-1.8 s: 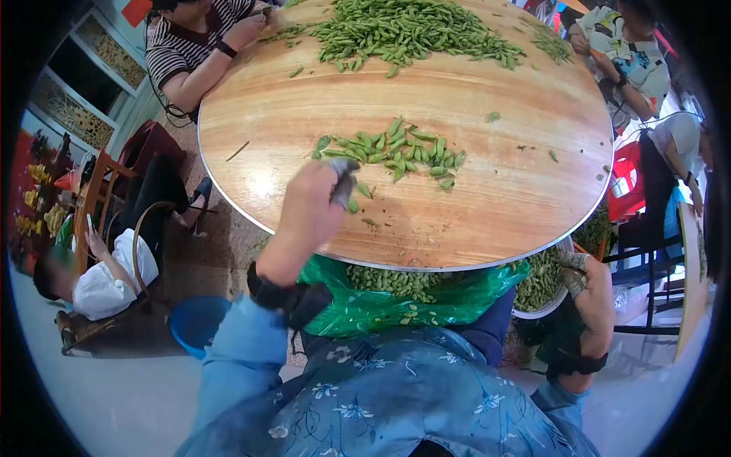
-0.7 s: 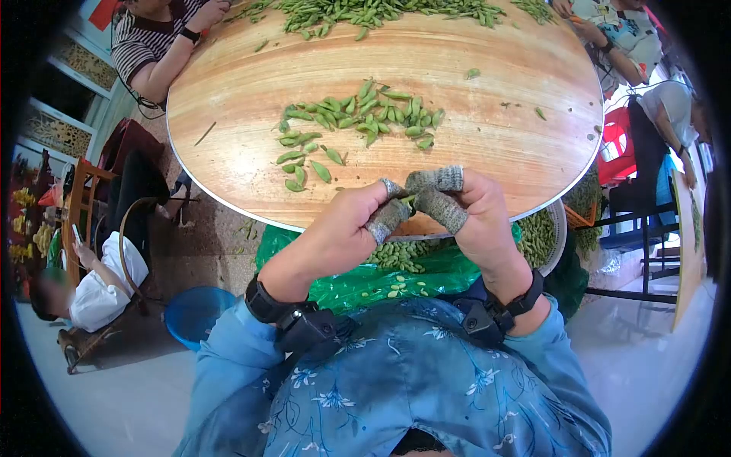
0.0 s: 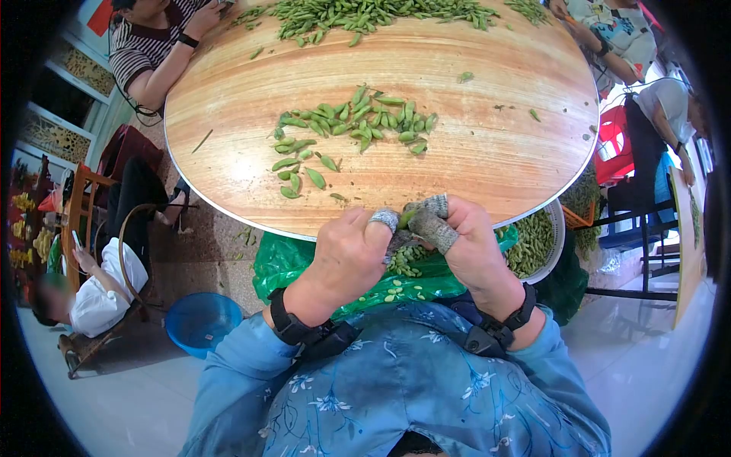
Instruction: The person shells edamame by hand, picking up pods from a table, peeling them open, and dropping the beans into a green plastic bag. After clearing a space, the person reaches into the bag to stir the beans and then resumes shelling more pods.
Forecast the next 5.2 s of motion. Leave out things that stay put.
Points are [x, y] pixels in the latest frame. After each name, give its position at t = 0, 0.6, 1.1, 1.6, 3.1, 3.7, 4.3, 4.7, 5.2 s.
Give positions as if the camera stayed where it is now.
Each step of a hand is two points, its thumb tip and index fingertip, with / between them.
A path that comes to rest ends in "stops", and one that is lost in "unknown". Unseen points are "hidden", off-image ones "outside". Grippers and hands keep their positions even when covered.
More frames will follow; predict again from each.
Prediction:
green edamame pod: [405, 218] [398, 225] [396, 252] hidden hidden hidden hidden hidden hidden
green edamame pod: [294, 120] [294, 120] [294, 120] hidden [405, 216] [406, 210] [409, 218] [410, 217] [406, 224]
left hand: [376, 241]/[387, 225] [395, 241]/[389, 226] [399, 262]/[400, 258] [286, 135]/[290, 122] [392, 219]/[390, 220] [395, 221]/[396, 220] [397, 227]/[396, 223] [397, 238]/[398, 227] [396, 232]/[395, 219]
right hand: [415, 222]/[408, 220] [409, 226]/[404, 219] [418, 262]/[412, 249] [543, 245]/[540, 233] [417, 220]/[408, 215] [417, 213]/[411, 208] [422, 221]/[412, 214] [423, 220]/[415, 212] [417, 230]/[414, 224]

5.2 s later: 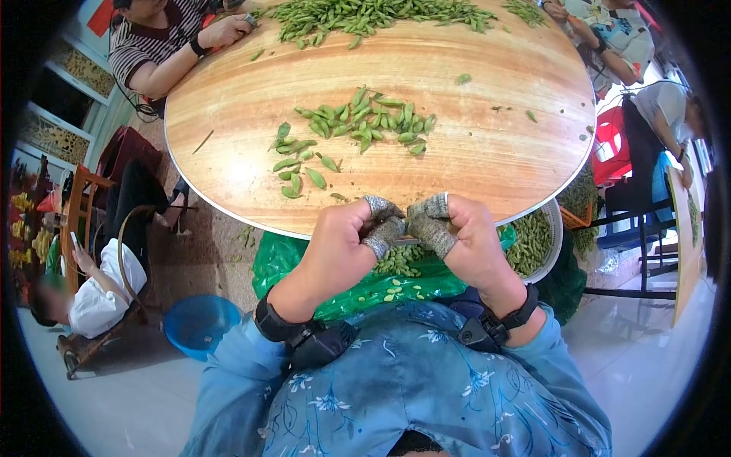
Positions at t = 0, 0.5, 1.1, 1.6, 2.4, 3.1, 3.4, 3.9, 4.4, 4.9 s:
green edamame pod: [405, 223] [411, 217] [417, 210] [416, 228] [412, 217] [416, 227] [409, 227] [414, 223] hidden hidden
left hand: [396, 230]/[396, 218] [396, 224]/[403, 215] [408, 234]/[410, 221] [404, 233]/[405, 237] [403, 230]/[404, 231] [407, 239]/[404, 233] [387, 220]/[393, 225] [405, 232]/[395, 239] [394, 231]/[400, 229] [392, 277]/[400, 259]
right hand: [417, 228]/[414, 223] [420, 239]/[414, 226] [434, 216]/[421, 209] [426, 231]/[417, 220] [419, 224]/[411, 214] [423, 235]/[417, 221] [418, 233]/[411, 218] [417, 235]/[407, 219] [411, 233]/[408, 220] [546, 264]/[546, 229]

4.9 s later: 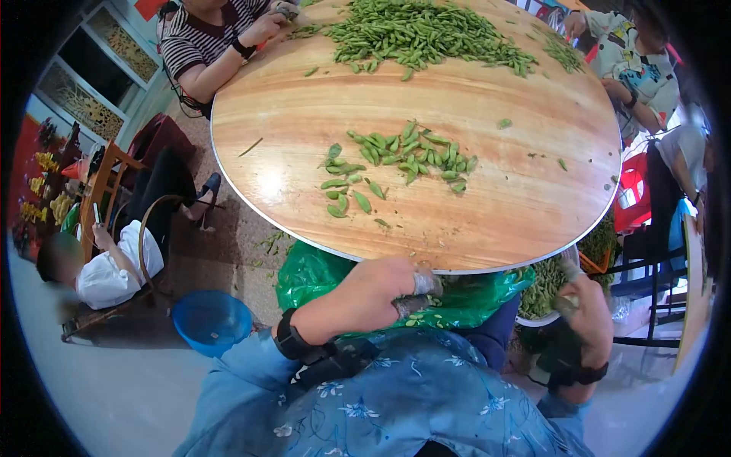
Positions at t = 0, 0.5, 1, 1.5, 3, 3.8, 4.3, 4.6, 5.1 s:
green edamame pod: hidden hidden hidden [435, 235] [445, 248] hidden hidden hidden hidden
green edamame pod: [335, 169] [335, 169] [335, 169] [335, 169] [335, 169] [335, 169] [328, 166] [347, 179] [385, 207]
left hand: [424, 302]/[435, 286] [334, 160]/[338, 153] [339, 161]/[335, 152] [425, 245]/[430, 225] [433, 268]/[437, 263] [431, 298]/[447, 285] [318, 174]/[317, 166] [337, 187]/[336, 177] [416, 254]/[419, 243]
right hand: [561, 304]/[564, 272] [548, 302]/[548, 298] [456, 274]/[453, 255] [450, 236]/[444, 224] [454, 255]/[451, 252] [528, 283]/[523, 271] [538, 274]/[539, 264] [461, 252]/[457, 241] [445, 231]/[439, 225]

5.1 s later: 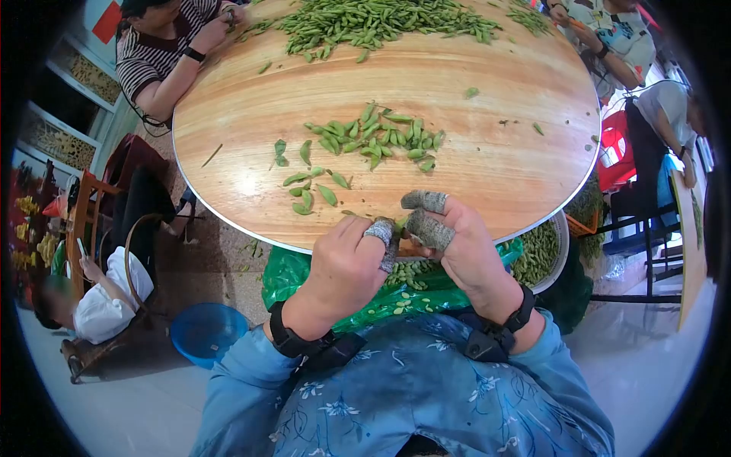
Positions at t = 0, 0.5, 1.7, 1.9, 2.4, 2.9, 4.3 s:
green plastic bag: [400, 300] [400, 300] [400, 300] [400, 300] [400, 300] [409, 299] [373, 313]
green edamame pod: [348, 197] [402, 229] [411, 241] [410, 240] [410, 252] [504, 245] hidden
left hand: [386, 244]/[387, 232] [386, 248]/[386, 229] [406, 258]/[402, 248] [401, 258]/[398, 249] [407, 261]/[415, 251] [390, 291]/[390, 279] [367, 287]/[369, 282]
right hand: [413, 216]/[406, 210] [425, 228]/[415, 221] [420, 244]/[416, 241] [422, 244]/[416, 240] [433, 261]/[428, 250] [517, 274]/[514, 258] [410, 269]/[397, 257]

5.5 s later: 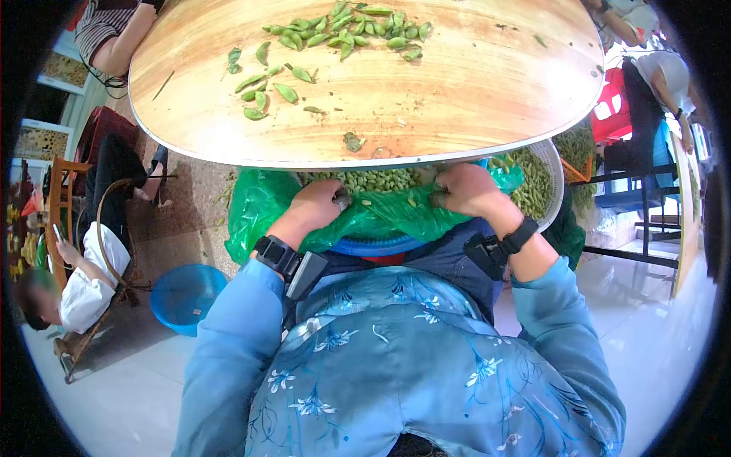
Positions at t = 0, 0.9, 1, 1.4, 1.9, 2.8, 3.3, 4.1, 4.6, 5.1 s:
green plastic bag: [383, 215] [384, 215] [381, 224] [385, 233] [380, 236] [361, 201] stops
green edamame pod: [263, 53] [263, 53] [263, 53] [263, 53] [263, 53] [263, 53] [261, 50] [398, 111] [395, 107] [403, 117]
left hand: [346, 202]/[337, 194] [356, 233]/[358, 220] [356, 253]/[360, 240] [357, 262]/[361, 248] [356, 276]/[362, 266] [252, 142]/[253, 123] [247, 61]/[248, 51] [387, 130]/[393, 119] [380, 125]/[374, 124] [354, 166]/[349, 156]
right hand: [438, 204]/[444, 193] [422, 212]/[427, 203] [430, 233]/[431, 223] [432, 244]/[433, 239] [428, 189]/[429, 179] [538, 183]/[534, 175] [492, 198]/[484, 174] [436, 103]/[419, 85] [425, 109]/[412, 85] [425, 134]/[412, 123]

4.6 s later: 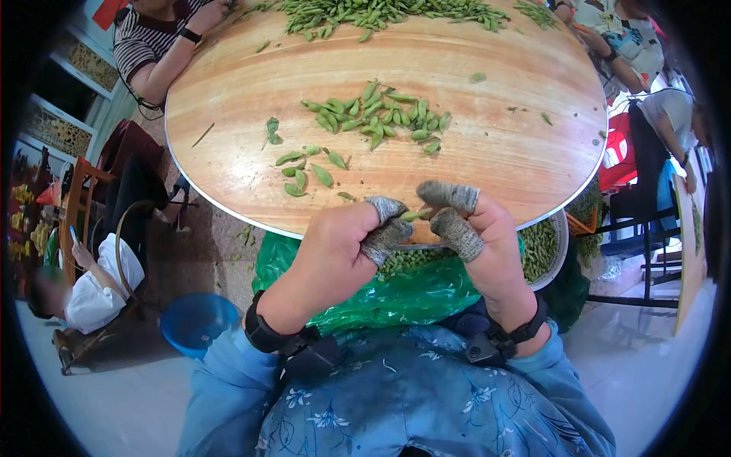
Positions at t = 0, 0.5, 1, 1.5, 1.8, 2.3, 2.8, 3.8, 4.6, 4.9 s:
green edamame pod: [415, 215] [420, 220] [422, 225] [420, 232] [426, 230] [423, 239] [422, 229] [408, 257] [425, 259] [425, 262]
left hand: [402, 232]/[398, 229] [380, 257]/[377, 251] [385, 264]/[387, 253] [409, 259]/[403, 243] [409, 247]/[407, 234] [404, 239]/[409, 226] [403, 251]/[398, 235] [398, 245]/[406, 242] [420, 269]/[425, 257] [420, 260]/[426, 252]
right hand: [437, 219]/[429, 196] [435, 236]/[427, 228] [435, 234]/[430, 235] [434, 240]/[428, 234] [437, 241]/[430, 231] [431, 255]/[424, 240] [435, 243]/[425, 236] [428, 275]/[424, 256] [442, 268]/[438, 265] [441, 273]/[438, 266]

